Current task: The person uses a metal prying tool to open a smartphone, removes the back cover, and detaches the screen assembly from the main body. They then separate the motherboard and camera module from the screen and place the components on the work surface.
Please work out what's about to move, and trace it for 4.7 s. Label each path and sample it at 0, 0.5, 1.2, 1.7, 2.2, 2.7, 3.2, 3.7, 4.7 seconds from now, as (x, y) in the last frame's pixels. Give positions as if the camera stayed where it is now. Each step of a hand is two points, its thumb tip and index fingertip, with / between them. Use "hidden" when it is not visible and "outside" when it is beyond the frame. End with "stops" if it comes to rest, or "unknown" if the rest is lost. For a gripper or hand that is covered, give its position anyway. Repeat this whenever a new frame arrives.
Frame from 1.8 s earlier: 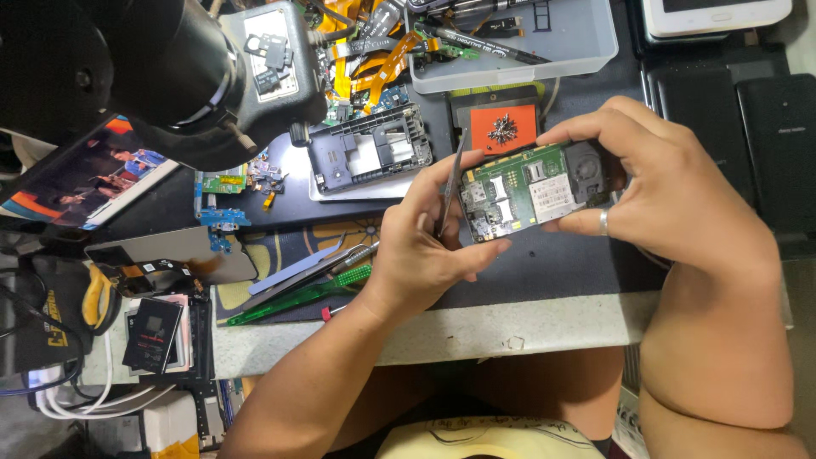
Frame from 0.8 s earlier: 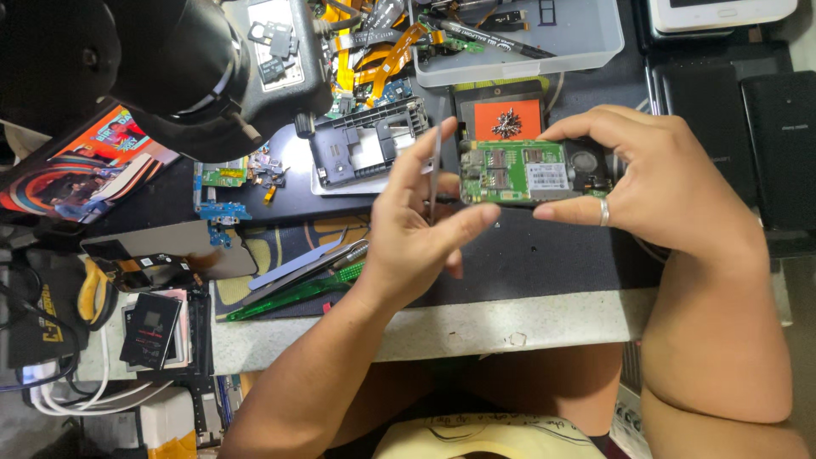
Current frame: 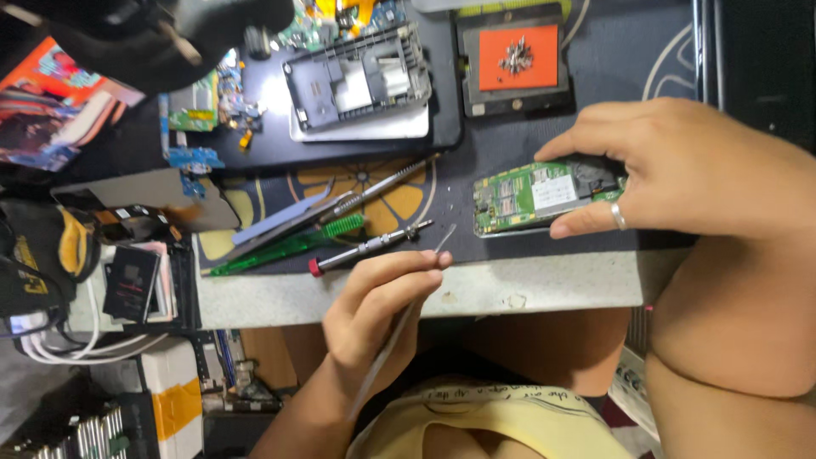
metal prying tool: (400, 325) (437, 334) (438, 332) (451, 320) (443, 316) (432, 326) (415, 313) (479, 314) (340, 139)
green phone motherboard: (542, 195) (527, 204) (517, 210) (505, 205) (508, 212) (517, 180) (599, 168) (624, 119) (604, 98)
phone LCD screen: hidden hidden hidden hidden hidden hidden (534, 166) (570, 69) (573, 34)
black phone front housing: (542, 210) (527, 215) (518, 219) (504, 213) (505, 237) (510, 226) (510, 226) (522, 220) (367, 86)
left hand: (436, 274)/(433, 269) (476, 285)/(464, 277) (478, 287)/(458, 280) (469, 279)/(448, 302) (457, 294)/(448, 293) (467, 287)/(451, 285) (461, 282)/(438, 272) (508, 271)/(489, 241) (370, 142)/(312, 48)
right hand: (551, 238)/(546, 153) (542, 247)/(534, 170) (544, 248)/(531, 172) (540, 242)/(529, 174) (538, 244)/(519, 175) (543, 221)/(516, 162) (552, 129)/(536, 176) (636, 35)/(565, 69) (647, 7)/(546, 30)

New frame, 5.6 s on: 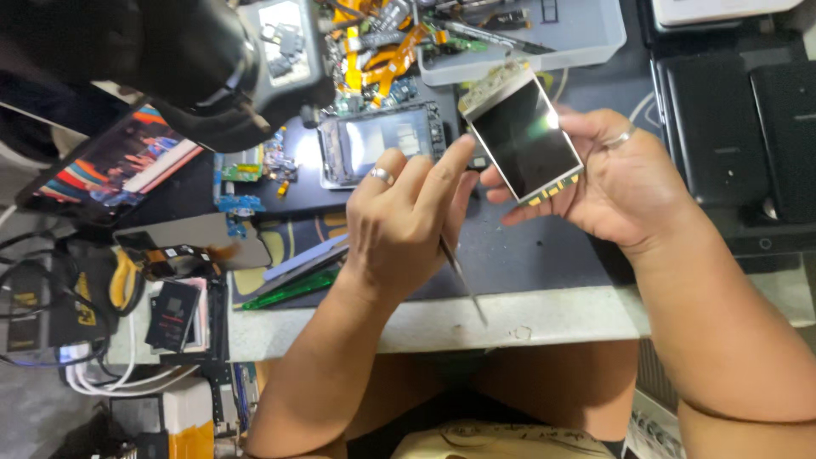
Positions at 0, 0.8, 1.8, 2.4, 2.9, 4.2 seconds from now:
metal prying tool: (451, 260) (423, 258) (463, 284) (496, 293) (451, 272) (460, 282)
green phone motherboard: (553, 190) (544, 200) (574, 195) (577, 195) (570, 207) (576, 202)
phone LCD screen: (525, 136) (526, 140) (550, 138) (559, 138) (551, 147) (560, 140)
left hand: (465, 176)/(465, 135) (484, 207)/(480, 196) (519, 239)/(511, 233) (529, 243)/(515, 240) (519, 239)/(497, 235) (515, 236)/(504, 236)
right hand: (569, 115)/(501, 140) (574, 115)/(506, 131) (590, 114)/(547, 57) (605, 98)/(566, 68) (600, 106)/(558, 70) (611, 103)/(574, 68)

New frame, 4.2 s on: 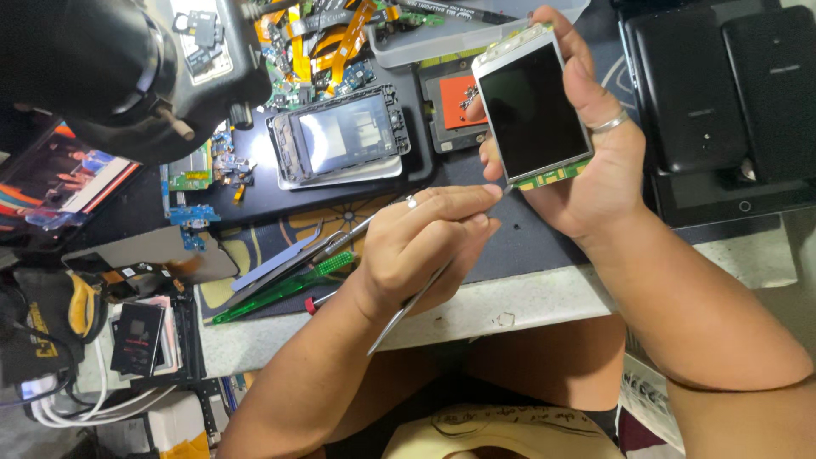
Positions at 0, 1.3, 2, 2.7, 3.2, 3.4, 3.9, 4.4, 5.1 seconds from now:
metal prying tool: (433, 278) (482, 292) (482, 294) (468, 298) (472, 295) (423, 283) (411, 281) (431, 291) (416, 283)
green phone motherboard: (552, 177) (552, 186) (546, 188) (545, 194) (546, 190) (517, 176) (500, 176) (482, 193) (509, 169)
phone LCD screen: (532, 110) (539, 113) (531, 120) (527, 124) (530, 120) (506, 113) (494, 118) (494, 123) (502, 109)
left hand: (489, 222)/(476, 224) (500, 229)/(481, 250) (499, 233)/(475, 256) (494, 234)/(479, 244) (493, 224)/(488, 229) (470, 204)/(458, 212) (461, 207)/(448, 209) (453, 222)/(456, 201) (450, 214)/(468, 197)
right hand: (585, 64)/(542, 25) (591, 83)/(556, 42) (581, 91)/(546, 54) (578, 89)/(540, 56) (583, 78)/(544, 50) (560, 88)/(531, 38) (541, 102)/(526, 48) (521, 134)/(550, 43) (548, 104)/(537, 43)

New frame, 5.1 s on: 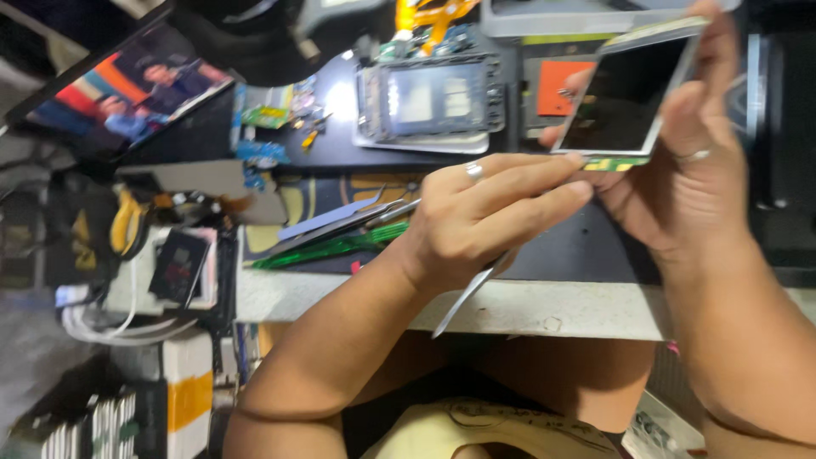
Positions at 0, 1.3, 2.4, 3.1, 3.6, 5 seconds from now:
metal prying tool: (498, 259) (517, 295) (527, 258) (531, 299) (535, 306) (516, 266)
green phone motherboard: (612, 164) (605, 183) (618, 163) (616, 194) (603, 192) (639, 89)
phone LCD screen: (625, 98) (593, 117) (634, 91) (584, 120) (584, 118) (604, 86)
left hand: (550, 196)/(584, 180) (551, 215)/(581, 206) (566, 195)/(598, 181) (563, 240)/(602, 220) (562, 229)/(598, 216) (553, 192)/(581, 176)
right hand: (690, 99)/(684, 32) (664, 114)/(642, 55) (709, 107)/(702, 24) (654, 150)/(606, 34) (633, 158)/(636, 34) (574, 144)/(717, 28)

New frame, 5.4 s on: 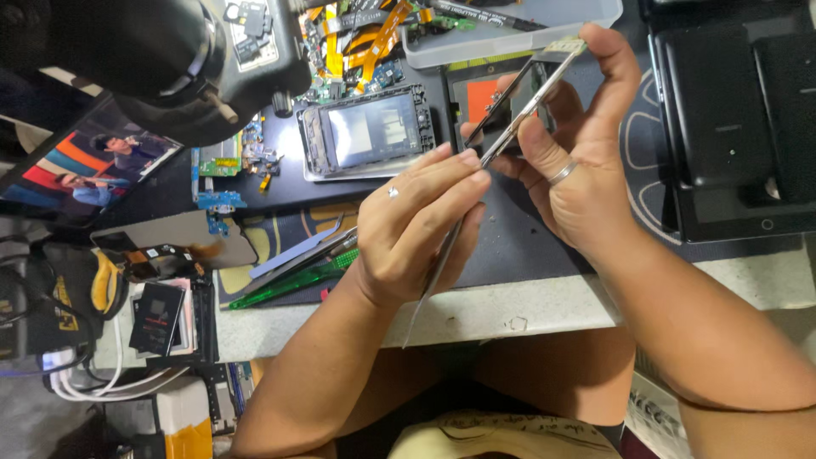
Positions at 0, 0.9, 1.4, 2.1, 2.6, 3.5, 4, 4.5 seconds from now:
metal prying tool: (449, 242) (455, 255) (444, 250) (424, 245) (424, 234) (461, 217) (434, 217) (441, 238)
green phone motherboard: (538, 102) (531, 108) (526, 115) (520, 117) (524, 119) (536, 120) (513, 128) (530, 120)
phone LCD screen: (504, 102) (502, 108) (503, 105) (499, 111) (501, 108) (507, 107) (495, 120) (511, 116)
left hand: (474, 199)/(479, 179) (477, 210)/(479, 204) (462, 202)/(472, 195) (473, 190)/(461, 187) (470, 184)/(462, 180) (473, 198)/(478, 189) (462, 189)/(473, 182) (485, 197)/(482, 187)
right hand: (530, 134)/(592, 50) (496, 149)/(582, 47) (481, 160)/(572, 75) (482, 165)/(566, 78) (490, 161)/(573, 73) (500, 161)/(589, 74) (485, 174)/(558, 87) (506, 154)/(577, 69)

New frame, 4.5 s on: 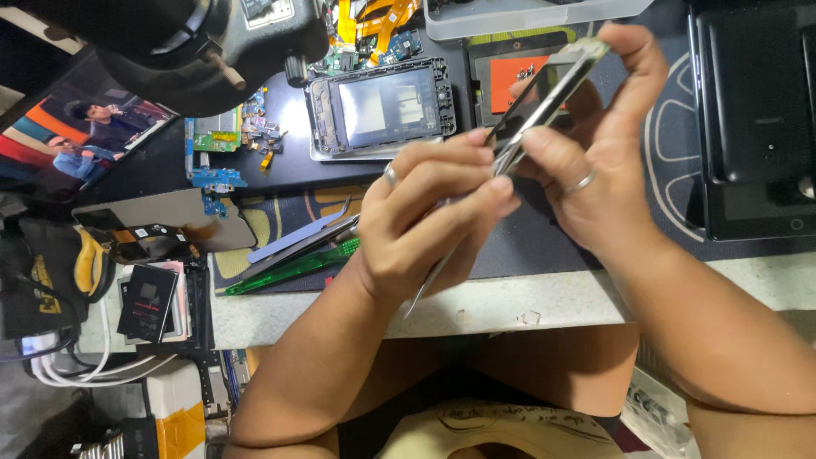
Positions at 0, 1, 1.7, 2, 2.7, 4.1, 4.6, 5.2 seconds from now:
metal prying tool: (459, 229) (468, 231) (476, 222) (472, 209) (443, 206) (463, 264) (422, 263) (432, 211)
green phone motherboard: (556, 102) (545, 146) (557, 152) (557, 153) (548, 158) (573, 179) (542, 145) (557, 132)
phone LCD screen: (535, 97) (557, 81) (565, 86) (567, 90) (570, 95) (551, 119) (498, 121) (495, 113)
left hand: (508, 186)/(509, 176) (476, 188)/(499, 179) (494, 194)/(495, 183) (496, 191)/(495, 178) (491, 174)/(472, 169) (481, 192)/(511, 170) (443, 163)/(439, 152) (436, 173)/(448, 123)
right hand: (528, 139)/(611, 47) (598, 99)/(620, 24) (621, 106)/(618, 37) (611, 115)/(627, 39) (596, 125)/(639, 29) (564, 182)/(624, 13) (546, 181)/(563, 40) (545, 159)/(567, 43)

